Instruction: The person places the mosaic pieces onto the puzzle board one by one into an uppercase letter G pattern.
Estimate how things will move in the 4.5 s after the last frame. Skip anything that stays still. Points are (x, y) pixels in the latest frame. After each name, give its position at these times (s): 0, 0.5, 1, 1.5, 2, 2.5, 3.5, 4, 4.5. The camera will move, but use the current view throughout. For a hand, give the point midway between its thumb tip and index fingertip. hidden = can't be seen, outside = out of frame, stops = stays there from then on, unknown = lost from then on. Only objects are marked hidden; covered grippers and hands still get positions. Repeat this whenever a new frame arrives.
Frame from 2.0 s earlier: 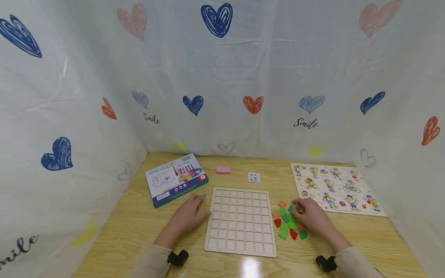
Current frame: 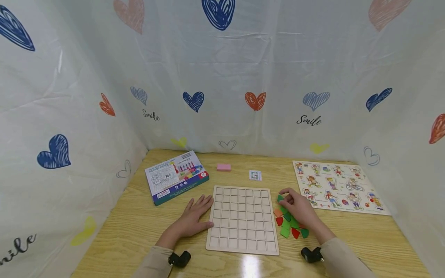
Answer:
dark green quarter-circle tile: (280, 198) (257, 194) (233, 195) (227, 197) stops
right hand: (279, 200) (257, 196) (232, 195) (225, 197) (223, 200) (227, 199) (273, 204) (281, 211) (284, 209)

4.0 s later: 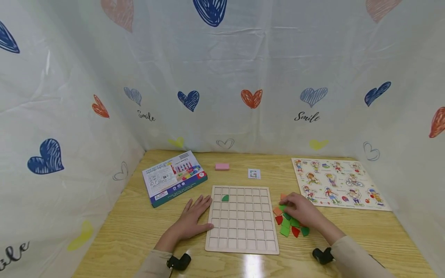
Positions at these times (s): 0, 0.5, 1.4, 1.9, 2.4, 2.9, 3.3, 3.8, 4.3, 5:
light green square tile: (282, 208) (284, 205) (278, 201) (253, 199) (238, 198) (232, 198) stops
right hand: (281, 210) (283, 207) (278, 200) (252, 199) (236, 197) (231, 198) (230, 200) (232, 199) (255, 196) (284, 197)

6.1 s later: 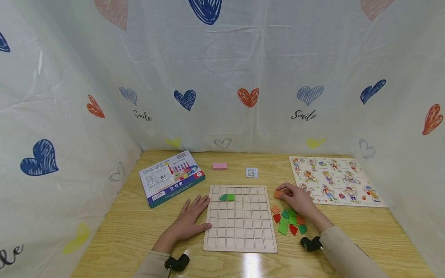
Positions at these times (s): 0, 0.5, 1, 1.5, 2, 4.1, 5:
orange square tile: (278, 194) (267, 193) (247, 197) (238, 197) stops
right hand: (277, 194) (265, 194) (244, 197) (236, 197) (236, 197) (280, 206) (281, 206)

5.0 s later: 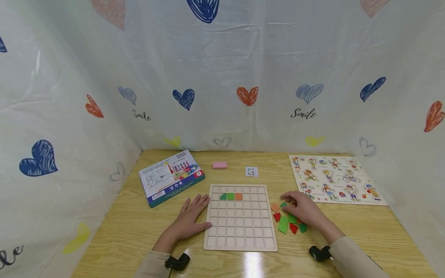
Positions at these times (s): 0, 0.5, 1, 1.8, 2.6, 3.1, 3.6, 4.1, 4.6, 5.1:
dark green quarter-circle tile: (284, 205) (285, 204) (285, 204) (275, 198) (247, 196) stops
right hand: (281, 205) (283, 207) (282, 207) (274, 200) (244, 195) (243, 198) (243, 199) (248, 197) (270, 200) (289, 206)

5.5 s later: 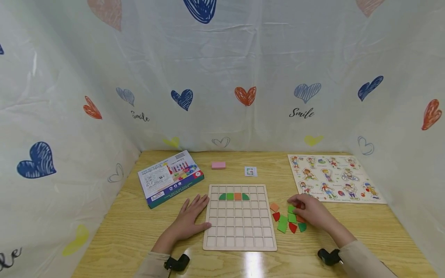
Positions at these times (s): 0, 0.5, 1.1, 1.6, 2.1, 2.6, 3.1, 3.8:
light green square tile: (291, 209) (287, 204) (287, 204) (277, 199) (250, 201) (229, 203) (222, 203) (222, 204)
right hand: (290, 208) (286, 205) (286, 206) (276, 200) (248, 202) (227, 203) (220, 203) (219, 208)

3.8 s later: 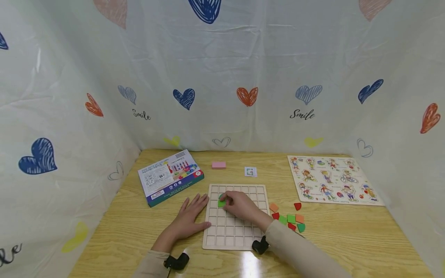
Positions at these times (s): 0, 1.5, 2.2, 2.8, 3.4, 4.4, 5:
orange square tile: (274, 208) (274, 207) (278, 204) (275, 201) (249, 204) (221, 211) (222, 212)
right hand: (219, 207) (270, 207) (275, 205) (273, 201) (246, 205) (217, 212) (218, 214)

